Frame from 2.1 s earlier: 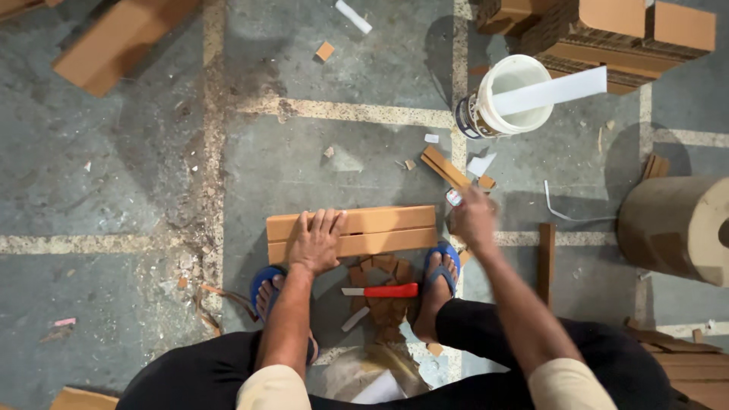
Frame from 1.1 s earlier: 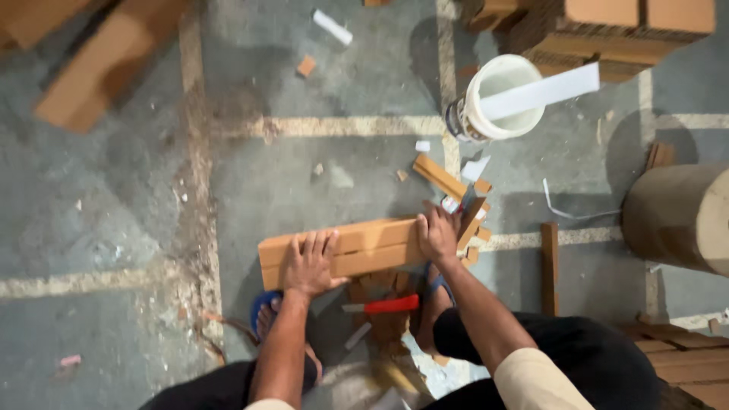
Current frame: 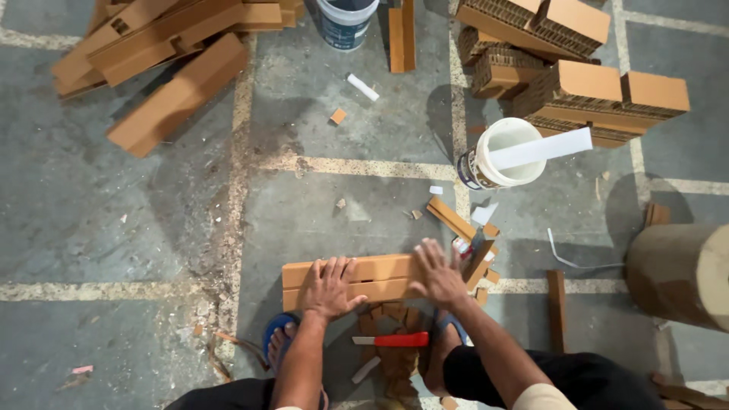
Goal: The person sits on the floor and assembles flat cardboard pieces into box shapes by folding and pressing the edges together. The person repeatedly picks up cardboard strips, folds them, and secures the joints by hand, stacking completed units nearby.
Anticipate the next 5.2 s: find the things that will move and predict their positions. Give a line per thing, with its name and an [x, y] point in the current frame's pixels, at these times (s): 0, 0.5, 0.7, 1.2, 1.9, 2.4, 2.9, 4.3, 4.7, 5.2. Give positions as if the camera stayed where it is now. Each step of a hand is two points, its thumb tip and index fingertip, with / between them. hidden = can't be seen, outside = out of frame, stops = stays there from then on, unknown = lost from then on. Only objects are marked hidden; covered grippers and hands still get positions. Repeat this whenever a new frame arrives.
left hand: [365, 298]/[352, 257] [361, 290]/[339, 253] [354, 274]/[328, 244] [300, 269]/[293, 261] [350, 265]/[326, 240] [341, 265]/[319, 238] [314, 262]/[287, 238] [302, 268]/[290, 258] [352, 246]/[343, 238] [349, 252]/[330, 230]
right hand: [407, 280]/[420, 242] [388, 304]/[385, 256] [389, 307]/[385, 256] [390, 306]/[387, 256] [385, 301]/[380, 254] [386, 303]/[381, 255] [386, 306]/[382, 256] [427, 254]/[442, 243] [362, 240]/[368, 223] [377, 242]/[388, 226]

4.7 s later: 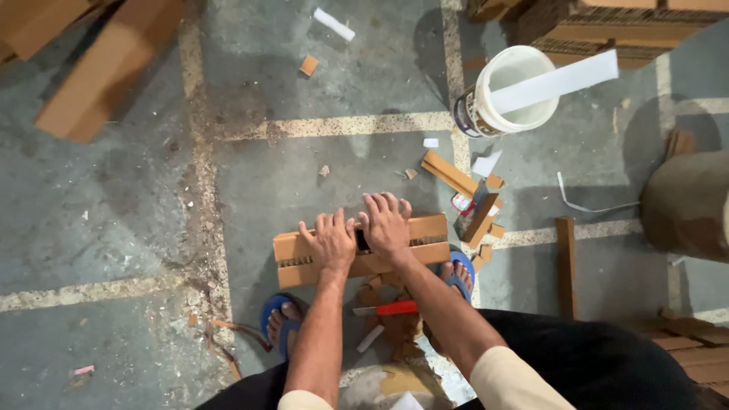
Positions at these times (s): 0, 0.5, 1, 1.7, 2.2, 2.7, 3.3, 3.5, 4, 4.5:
left hand: [352, 221]/[341, 213] [349, 228]/[327, 206] [352, 282]/[344, 229] [352, 283]/[344, 231] [360, 283]/[344, 230] [357, 263]/[332, 224] [369, 228]/[340, 212] [332, 230]/[305, 221] [255, 233]/[264, 241] [248, 253]/[265, 242]
right hand: [362, 215]/[366, 196] [379, 215]/[390, 196] [383, 223]/[392, 196] [399, 209]/[411, 187] [469, 204]/[483, 195] [394, 274]/[392, 224] [388, 276]/[383, 231] [390, 280]/[387, 231] [388, 259]/[401, 220] [454, 211]/[444, 210]

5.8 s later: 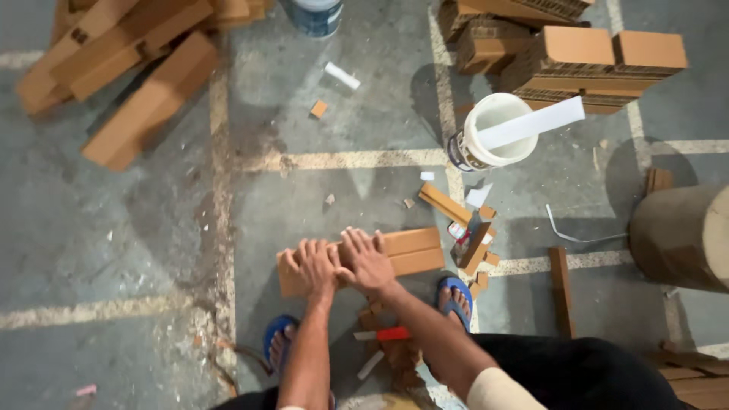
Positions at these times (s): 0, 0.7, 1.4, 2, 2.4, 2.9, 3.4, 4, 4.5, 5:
honeycomb cardboard block with edge covers: [361, 261] [357, 256] [350, 232] [359, 265] stops
left hand: [337, 245]/[325, 239] [330, 239]/[323, 240] [319, 219]/[308, 216] outside/[502, 327] outside/[509, 296] [529, 396]/[541, 284] outside/[500, 306] [513, 405]/[508, 300] [483, 353]/[499, 288] outside/[499, 301]
right hand: [338, 271]/[349, 229] [382, 241]/[393, 211] [436, 198]/[456, 170] [626, 291]/[563, 202] [533, 345]/[493, 241] [603, 275]/[549, 185] [624, 301]/[543, 187] [598, 320]/[513, 223] [513, 269]/[467, 268] [533, 348]/[489, 270]

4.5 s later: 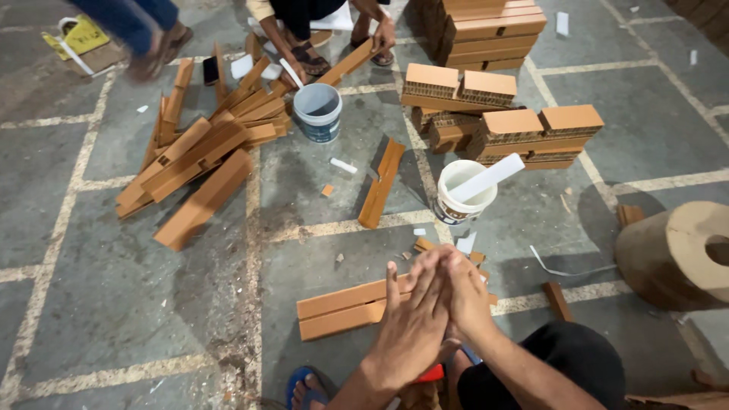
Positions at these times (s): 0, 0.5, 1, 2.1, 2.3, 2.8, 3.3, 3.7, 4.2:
left hand: [459, 338]/[451, 273] [462, 364]/[446, 275] [418, 324]/[419, 267] [364, 288]/[356, 286] [364, 332]/[353, 284] [360, 334]/[351, 286] [366, 328]/[349, 285] [374, 312]/[353, 281] [397, 289]/[375, 268]
right hand: [456, 255]/[428, 265] [463, 292]/[431, 251] [440, 268]/[422, 222] [405, 325]/[391, 276] [403, 319]/[392, 270] [394, 316]/[389, 271] [361, 302]/[362, 272] [404, 311]/[403, 270] [401, 316]/[387, 277]

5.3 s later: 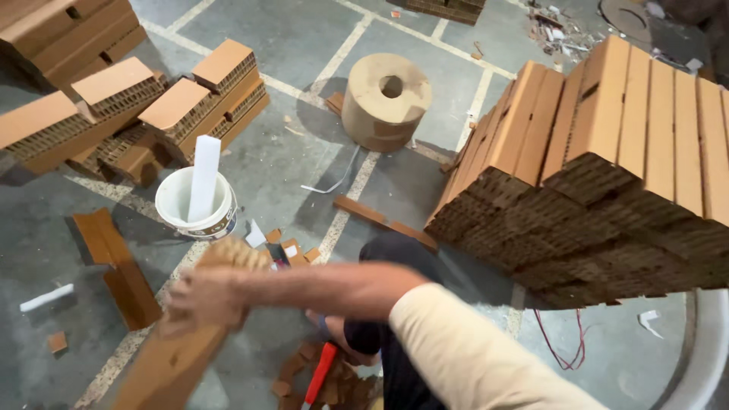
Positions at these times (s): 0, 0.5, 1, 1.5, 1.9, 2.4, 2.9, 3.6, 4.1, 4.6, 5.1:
honeycomb cardboard block with edge covers: [191, 330] [458, 51] [563, 92] [562, 88] [571, 97] [571, 97] [567, 107] hidden hidden hidden hidden
notched honeycomb cardboard block: [199, 91] [199, 91] [199, 91] [199, 91] [199, 91] [199, 91] [199, 91] [199, 91] [205, 50] [176, 45] [32, 154]
left hand: outside/[53, 386] outside/[71, 363] outside/[72, 370] outside/[71, 377] outside/[75, 375] outside/[71, 383] outside/[92, 377] [156, 400]/[125, 373] [216, 365]/[191, 349] [225, 355]/[198, 336] outside
right hand: [230, 317]/[165, 333] [469, 59]/[507, 9] [533, 102]/[570, 112] [499, 118]/[524, 111] [543, 156]/[523, 138] [545, 158]/[537, 147] [529, 161]/[516, 138] [246, 168]/[230, 153] [156, 100]/[111, 75] [143, 79]/[99, 24] [30, 243]/outside

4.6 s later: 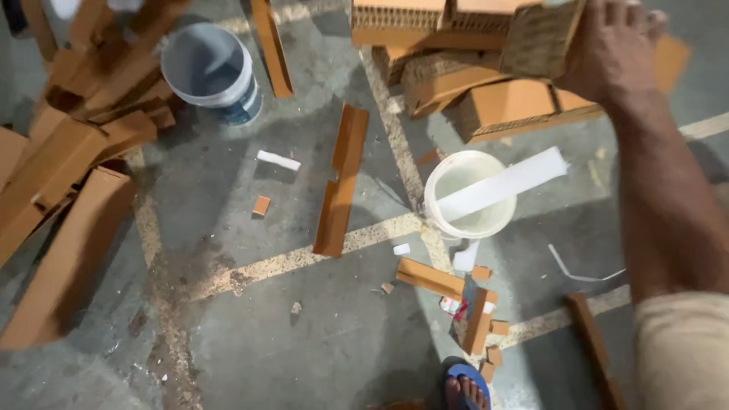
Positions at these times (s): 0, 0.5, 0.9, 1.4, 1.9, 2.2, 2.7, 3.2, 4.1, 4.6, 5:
notched honeycomb cardboard block: [592, 48] [507, 282] [331, 383] [339, 380] [345, 374] [345, 374] [347, 372] [344, 370] outside stops
folded notched cardboard strip: [341, 180] [341, 180] [341, 180] [341, 180] [341, 180] [352, 176] [355, 173] [354, 185] outside outside outside
left hand: [398, 405]/[390, 364] outside outside outside/[315, 408] [350, 398]/[328, 351] [354, 401]/[328, 352] [355, 398]/[331, 350] [352, 393]/[326, 347] outside outside outside
right hand: [557, 81]/[590, 1] [504, 369]/[622, 255] outside/[265, 378] [373, 372]/[359, 332] [347, 243]/[370, 232] [335, 224]/[366, 223] [335, 213]/[370, 209] [339, 217]/[350, 220] outside outside outside

